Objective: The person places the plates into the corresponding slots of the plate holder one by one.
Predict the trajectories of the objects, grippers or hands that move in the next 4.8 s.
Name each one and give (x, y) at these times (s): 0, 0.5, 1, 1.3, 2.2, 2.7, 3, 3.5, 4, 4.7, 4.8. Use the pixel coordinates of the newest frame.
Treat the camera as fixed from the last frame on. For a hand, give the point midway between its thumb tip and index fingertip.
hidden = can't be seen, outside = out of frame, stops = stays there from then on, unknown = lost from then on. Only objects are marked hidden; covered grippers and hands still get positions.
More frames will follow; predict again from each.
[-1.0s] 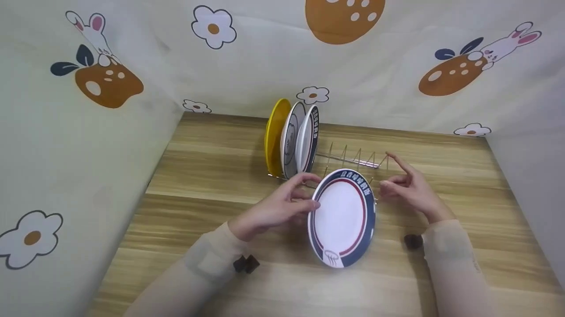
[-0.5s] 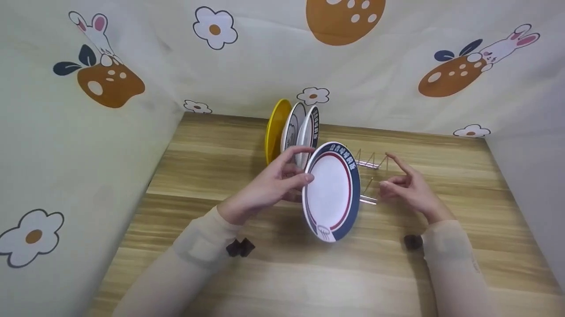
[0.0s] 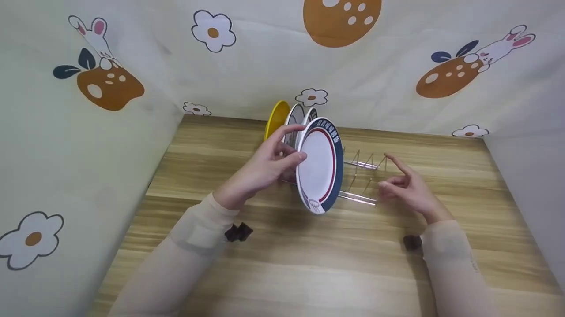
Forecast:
white plate with navy rim and red ring: (320, 166) (310, 142) (315, 149) (318, 158) (324, 153) (324, 150) (321, 149) stops
left hand: (302, 144) (298, 123) (308, 131) (315, 140) (322, 143) (322, 146) (318, 150) (298, 161) (267, 161) (258, 158) (259, 158)

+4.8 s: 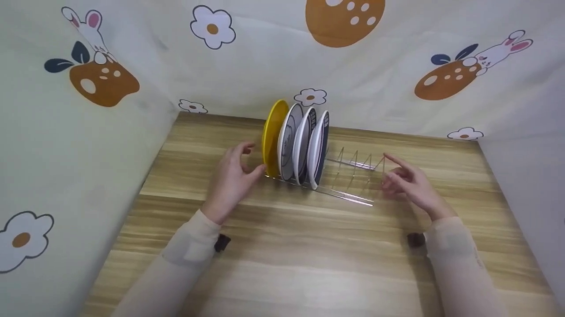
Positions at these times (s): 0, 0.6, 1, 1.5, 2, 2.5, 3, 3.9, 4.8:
white plate with navy rim and red ring: (319, 149) (318, 149) (319, 151) (319, 153) (322, 154) (324, 156) (327, 157) (323, 163) (327, 170)
metal wire plate rack: (331, 174) (331, 175) (330, 177) (330, 181) (332, 183) (331, 187) (332, 190) (325, 198) (322, 204)
yellow plate: (272, 137) (278, 132) (280, 131) (280, 130) (283, 127) (291, 123) (298, 119) (314, 110) (336, 114)
white plate with black line drawing: (289, 141) (289, 141) (287, 141) (287, 140) (291, 137) (294, 134) (300, 130) (310, 123) (325, 125)
white plate with navy rim and red ring: (305, 145) (305, 145) (303, 146) (303, 146) (304, 145) (306, 144) (311, 139) (316, 134) (326, 139)
left hand: (257, 157) (260, 158) (257, 154) (256, 151) (260, 144) (263, 142) (268, 137) (272, 130) (287, 128)
right hand: (383, 165) (379, 165) (379, 173) (379, 183) (379, 196) (377, 205) (373, 216) (360, 236) (342, 253)

